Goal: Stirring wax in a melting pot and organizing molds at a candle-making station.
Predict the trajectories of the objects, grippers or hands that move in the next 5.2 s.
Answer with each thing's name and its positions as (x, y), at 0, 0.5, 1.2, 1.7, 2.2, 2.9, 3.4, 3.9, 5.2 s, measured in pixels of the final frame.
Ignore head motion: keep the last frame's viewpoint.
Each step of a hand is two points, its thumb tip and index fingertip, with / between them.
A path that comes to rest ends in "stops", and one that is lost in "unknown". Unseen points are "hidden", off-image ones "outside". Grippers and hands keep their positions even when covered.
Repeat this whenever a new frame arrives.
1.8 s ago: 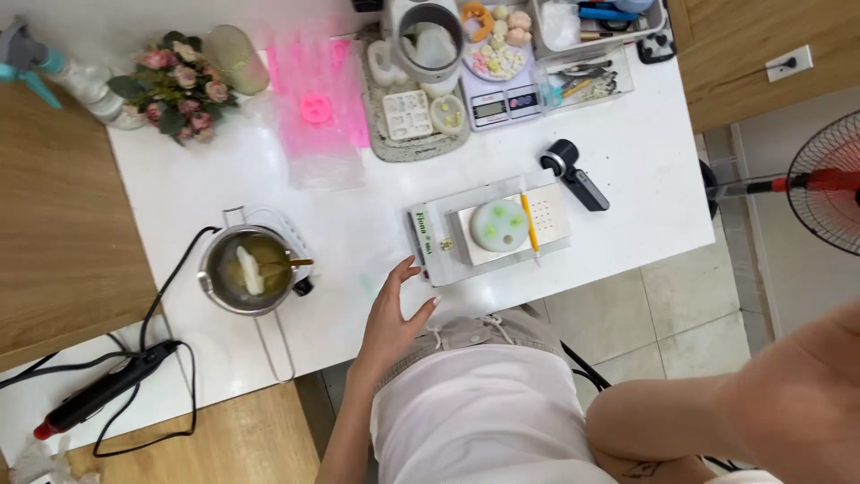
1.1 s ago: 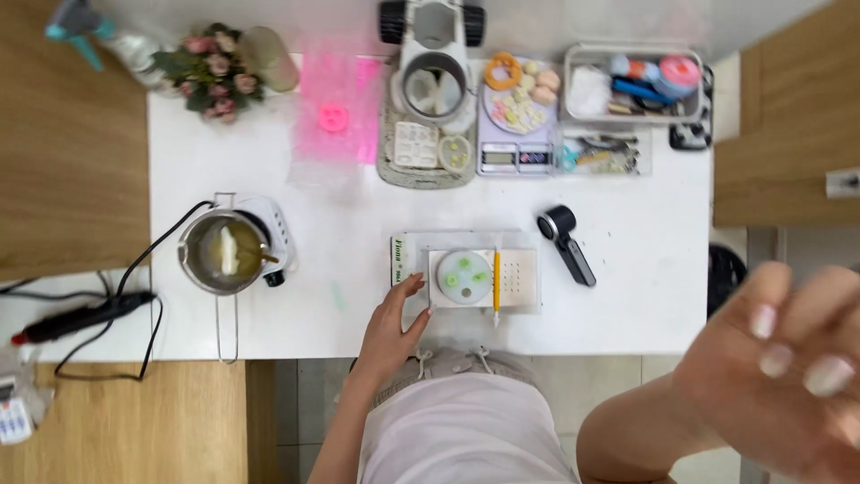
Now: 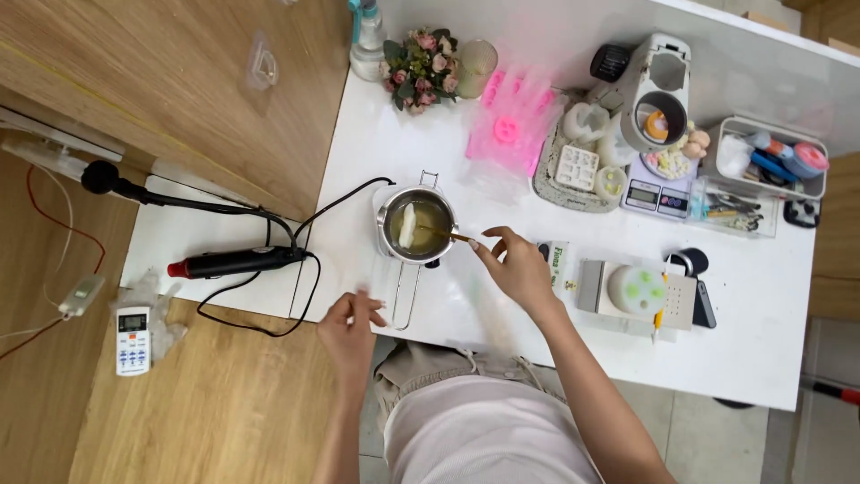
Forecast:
gold stirring spoon: (446, 234) (447, 224) (421, 223) (440, 209) (437, 215) (442, 212) (434, 221) (439, 224) (442, 222)
left hand: (363, 293)/(378, 307) (402, 304)/(413, 305) (394, 317)/(407, 334) (361, 312)/(368, 314) (368, 301)/(375, 304) (388, 309)/(384, 308) (388, 307)/(386, 306) (386, 301)/(384, 301) (381, 305)/(381, 302)
right hand: (475, 247)/(485, 236) (460, 226)/(466, 227) (424, 227)/(432, 223) (450, 208)/(457, 205) (443, 219)/(448, 216) (455, 213)/(456, 222) (445, 215)/(445, 229) (447, 226)/(450, 220) (455, 230)/(460, 229)

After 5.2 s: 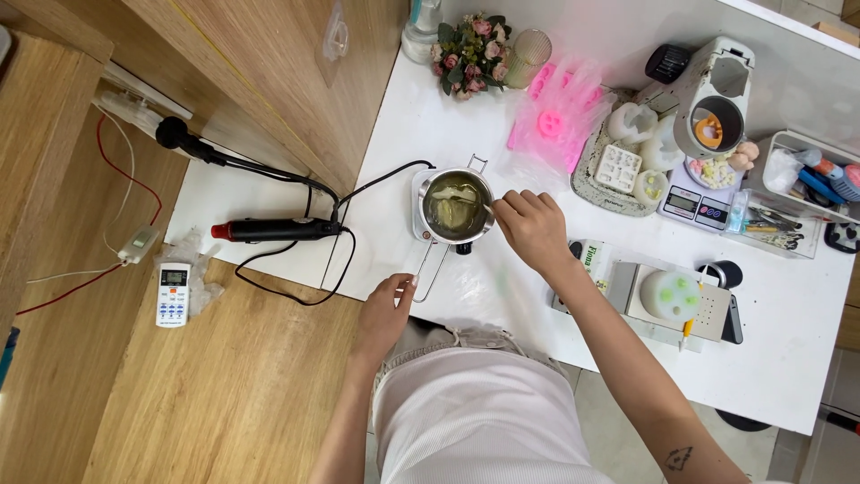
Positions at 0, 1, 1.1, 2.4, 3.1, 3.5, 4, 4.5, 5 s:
gold stirring spoon: (481, 206) (488, 203) (489, 202) (468, 204) (489, 212) (481, 198) (493, 218) (502, 211) (502, 211)
left hand: (413, 282)/(411, 281) (413, 283)/(411, 281) (415, 283)/(413, 283) (414, 285)/(411, 283) (407, 281)/(405, 283) (404, 283)/(403, 283) (398, 275)/(396, 276) (447, 256)/(447, 255) (572, 236)/(575, 235)
right hand: (495, 214)/(501, 213) (510, 196)/(515, 212) (507, 198)/(512, 213) (476, 212)/(480, 209) (505, 210)/(515, 214) (492, 200)/(499, 200) (509, 222)/(513, 238) (602, 137)/(594, 154) (557, 120)/(561, 96)

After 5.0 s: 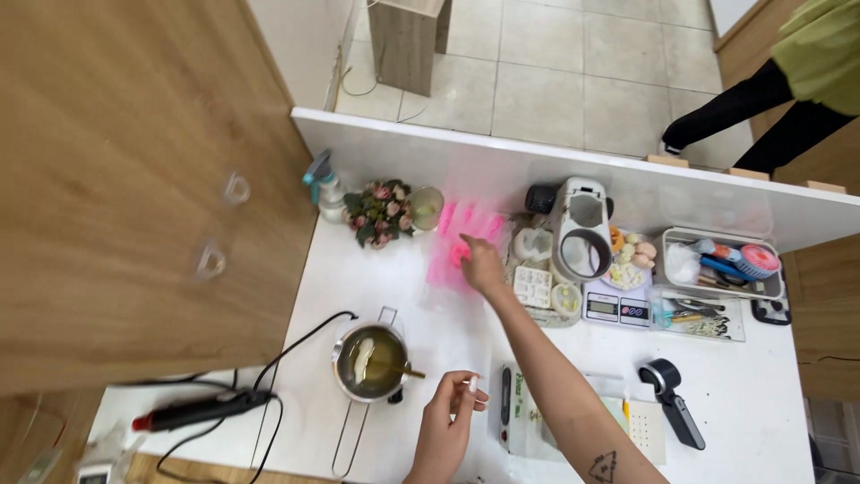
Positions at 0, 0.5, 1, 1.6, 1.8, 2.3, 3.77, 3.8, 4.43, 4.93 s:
small round pink mold: (458, 254) (459, 258) (460, 261) (482, 217) (476, 226) (455, 248) hidden hidden hidden hidden
clear plastic glove: (453, 272) (453, 272) (452, 282) (475, 305) (472, 329) (468, 350) (492, 283) (491, 282) (455, 312) (483, 255)
clear plastic glove: hidden hidden hidden (475, 313) (470, 337) (465, 355) (475, 270) (475, 270) (446, 294) (440, 248)
left hand: (470, 387)/(477, 382) (466, 314)/(447, 328) (451, 308)/(450, 308) (467, 347)/(471, 349) (471, 373)/(477, 377) (469, 386)/(475, 392) (464, 352)/(474, 319) (463, 352)/(474, 319) (470, 349)/(469, 330) (478, 345)/(498, 328)
right hand: (462, 252)/(461, 231) (458, 271)/(458, 246) (458, 275)/(466, 247) (475, 224)/(486, 205) (471, 233)/(481, 212) (451, 264)/(459, 233) (481, 401)/(479, 371) (479, 400)/(477, 371) (486, 363)/(478, 333) (513, 272)/(500, 245)

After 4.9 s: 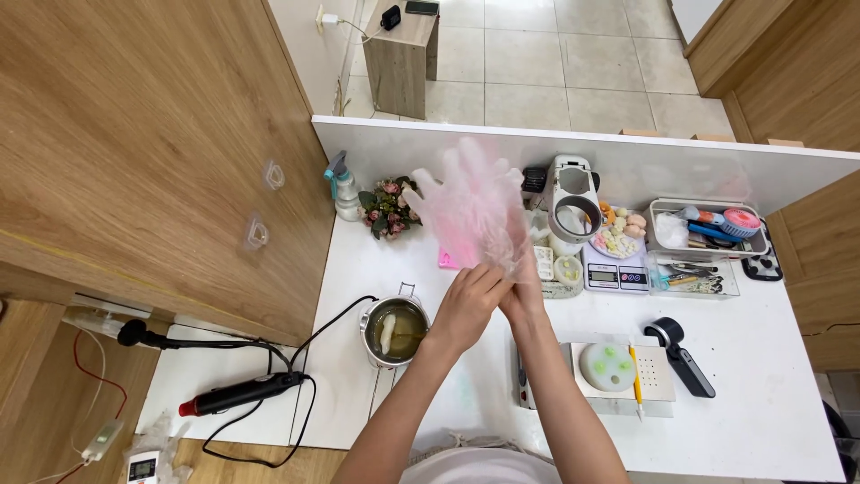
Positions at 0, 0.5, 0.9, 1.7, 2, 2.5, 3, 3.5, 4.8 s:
clear plastic glove: (490, 215) (531, 224) (559, 242) (611, 290) (608, 297) (614, 294) (607, 282) (543, 286) (578, 299)
clear plastic glove: (453, 215) (472, 227) (503, 244) (495, 264) (493, 268) (495, 273) (498, 279) (500, 291) (486, 231)
left hand: (494, 297)/(510, 279) (507, 319)/(525, 303) (527, 351)/(547, 335) (534, 397)/(558, 381) (535, 399)/(558, 384) (539, 401)/(566, 384) (536, 388)/(570, 366) (537, 355)/(547, 337) (477, 259)/(459, 235)
right hand: (518, 235)/(505, 216) (558, 218)/(537, 194) (595, 231)/(577, 191) (729, 354)/(665, 234) (726, 367)/(660, 244) (751, 310)/(672, 214) (710, 250)/(644, 182) (542, 241)/(519, 235) (593, 232)/(520, 224)

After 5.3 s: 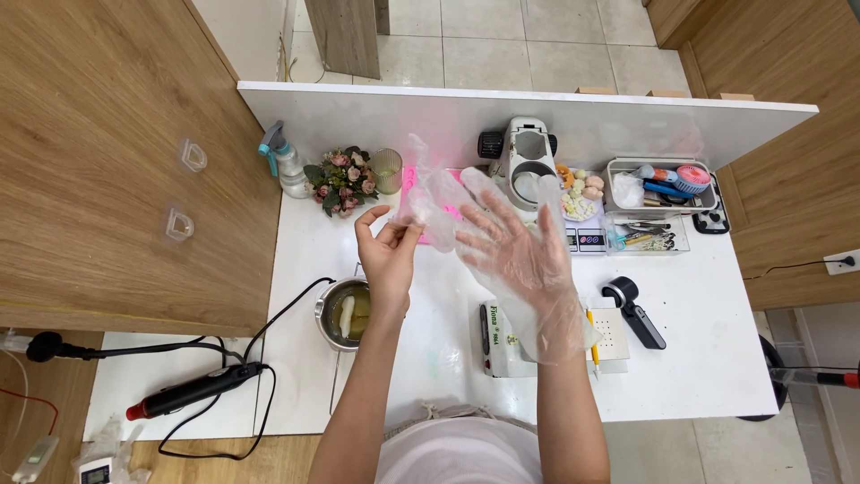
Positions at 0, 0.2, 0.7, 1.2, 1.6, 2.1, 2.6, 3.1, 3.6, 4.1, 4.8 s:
clear plastic glove: (531, 266) (530, 258) (544, 249) (539, 246) (569, 260) (558, 280) (537, 285) (559, 289) (563, 294) (557, 330) (539, 471)
clear plastic glove: (427, 202) (422, 205) (454, 259) (451, 301) (463, 300) (430, 211) (438, 237) (454, 237) (434, 234) (440, 242) (407, 365)
left hand: (417, 224)/(388, 209) (416, 223)/(387, 208) (451, 285)/(459, 269) (505, 328)/(493, 334) (503, 343)/(484, 338) (437, 255)/(415, 212) (431, 233)/(403, 210) (441, 254)/(417, 225) (493, 282)/(487, 261) (523, 321)/(536, 295) (469, 424)/(458, 379)
right hand: (550, 205)/(482, 194) (567, 205)/(492, 185) (625, 222)/(578, 165) (626, 221)/(579, 156) (637, 203)/(599, 162) (519, 216)/(514, 194) (467, 244)/(467, 221) (498, 246)/(496, 233) (514, 251)/(511, 235) (532, 272)/(531, 262) (487, 400)/(494, 394)

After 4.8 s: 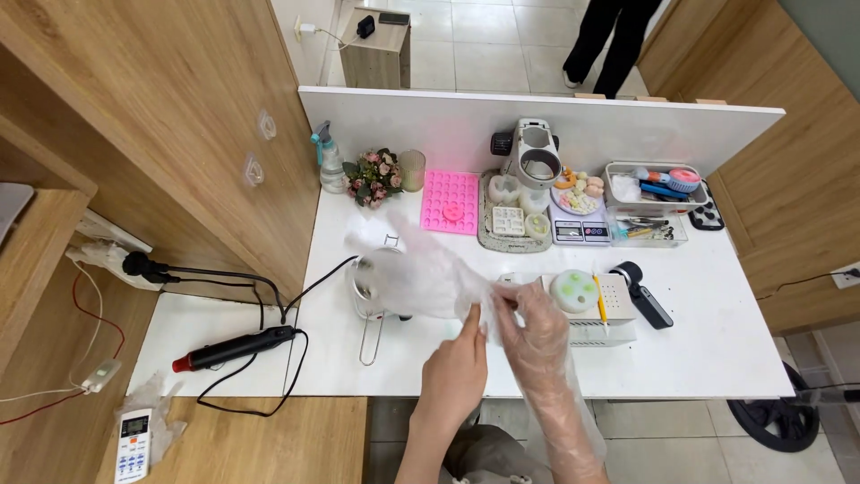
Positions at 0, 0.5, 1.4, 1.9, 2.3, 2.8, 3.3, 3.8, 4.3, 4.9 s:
gold stirring spoon: (405, 277) (405, 277) (405, 277) (405, 277) (405, 277) (405, 277) (405, 277) (405, 277) (405, 277) (384, 270)
clear plastic glove: (540, 350) (551, 418) (463, 267) (470, 253) (475, 282) (488, 268) (498, 338) (473, 352) (486, 314) (430, 288)
clear plastic glove: (430, 276) (439, 290) (380, 165) (377, 166) (381, 165) (401, 188) (438, 173) (422, 195) (305, 320) (333, 369)
left hand: (482, 331)/(472, 302) (486, 337)/(471, 303) (399, 162)/(367, 137) (313, 121)/(351, 84) (313, 140)/(346, 87) (329, 147)/(358, 94) (370, 122)/(417, 65) (368, 124)/(410, 85) (328, 253)/(334, 255) (355, 306)/(380, 323)
right hand: (496, 296)/(502, 287) (508, 355)/(517, 346) (409, 238)/(412, 223) (415, 241)/(435, 203) (433, 266)/(444, 247) (429, 243)/(463, 201) (448, 272)/(448, 253) (401, 303)/(410, 261) (441, 287)/(453, 276) (391, 265)/(396, 266)

